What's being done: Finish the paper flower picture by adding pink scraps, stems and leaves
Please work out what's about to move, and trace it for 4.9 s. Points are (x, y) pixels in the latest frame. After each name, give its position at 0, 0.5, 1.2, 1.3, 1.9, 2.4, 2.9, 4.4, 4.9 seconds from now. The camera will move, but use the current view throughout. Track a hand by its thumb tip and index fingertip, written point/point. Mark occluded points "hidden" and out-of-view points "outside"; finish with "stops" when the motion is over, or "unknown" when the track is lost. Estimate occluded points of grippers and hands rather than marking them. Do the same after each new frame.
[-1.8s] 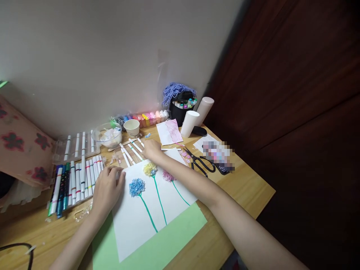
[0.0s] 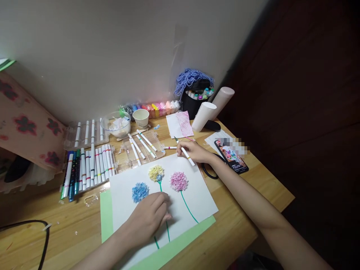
white marker with olive-green tip and band: (186, 153) (185, 163) (180, 169) stops
left hand: (170, 216)/(166, 215) (166, 211)/(165, 213) stops
right hand: (180, 155)/(180, 155) (175, 157)/(169, 163) (170, 171)/(170, 170) (170, 171)/(170, 170) (170, 171)/(170, 170) (170, 170)/(172, 168) (170, 171)/(171, 169) (172, 170)/(174, 170) (173, 171)/(174, 170)

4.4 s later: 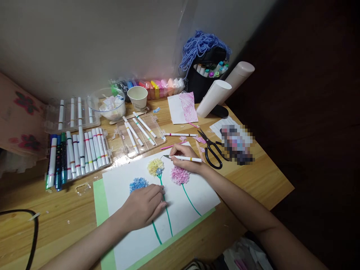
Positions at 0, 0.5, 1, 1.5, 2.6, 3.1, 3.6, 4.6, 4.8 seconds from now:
right hand: (172, 159)/(174, 159) (173, 160)/(175, 159) (174, 163)/(175, 162) (173, 166)/(173, 165) (169, 153)/(174, 154) (168, 150)/(175, 154) (165, 156)/(171, 158) (167, 153)/(174, 157) (168, 151)/(175, 155)

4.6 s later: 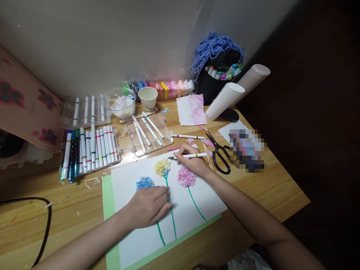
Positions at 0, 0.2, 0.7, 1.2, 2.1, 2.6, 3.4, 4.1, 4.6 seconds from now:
white marker with olive-green tip and band: (188, 156) (190, 155) (192, 155) (192, 157) (192, 154) (192, 154) (167, 152) stops
right hand: (175, 154)/(181, 159) (176, 151)/(182, 157) (177, 152)/(184, 157) (178, 156)/(185, 160) (177, 151)/(182, 154) (177, 152)/(178, 153) (152, 155)/(161, 159) (153, 155)/(163, 160) (152, 156)/(163, 161)

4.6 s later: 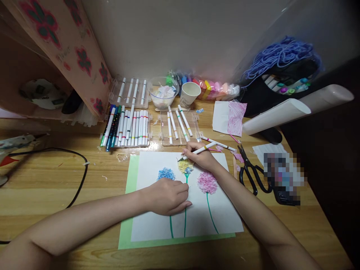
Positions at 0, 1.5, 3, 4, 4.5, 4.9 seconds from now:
white marker with olive-green tip and band: (197, 151) (199, 149) (199, 149) (198, 151) (202, 146) (259, 149)
right hand: (182, 149)/(190, 157) (183, 146)/(190, 155) (184, 145)/(192, 155) (182, 149)/(189, 158) (190, 141)/(192, 150) (252, 138)/(238, 148)

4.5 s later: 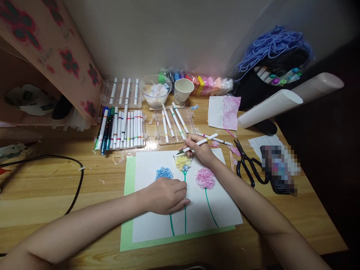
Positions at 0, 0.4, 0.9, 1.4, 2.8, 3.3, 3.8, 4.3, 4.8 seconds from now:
white marker with olive-green tip and band: (197, 143) (253, 143) (238, 172) (238, 169) (238, 167) (241, 169) stops
left hand: (189, 201)/(182, 199) (188, 201)/(184, 199) (190, 200)/(189, 199) stops
right hand: (185, 139)/(188, 148) (245, 132)/(233, 143) (226, 167)/(223, 163) (228, 163)/(224, 163) (222, 158)/(228, 169) (225, 158)/(230, 170) (224, 162)/(233, 172) (225, 160)/(234, 170) (226, 158)/(230, 170)

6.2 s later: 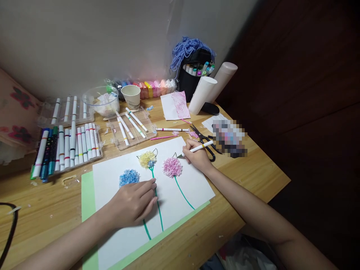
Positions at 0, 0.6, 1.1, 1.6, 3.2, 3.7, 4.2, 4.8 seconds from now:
white marker with olive-green tip and band: (195, 149) (196, 147) (196, 147) (196, 148) (206, 150) (221, 162) (212, 167) (204, 166)
left hand: (153, 198)/(156, 194) (153, 197)/(157, 194) (153, 197)/(157, 194) (153, 198)/(156, 195) (170, 247)/(167, 235) unknown
right hand: (183, 149)/(191, 154) (183, 143)/(189, 151) (182, 144)/(190, 152) (183, 149)/(191, 153) (189, 145)/(191, 144) (206, 149)/(199, 149) (199, 159)/(193, 158) (183, 165)/(194, 172)

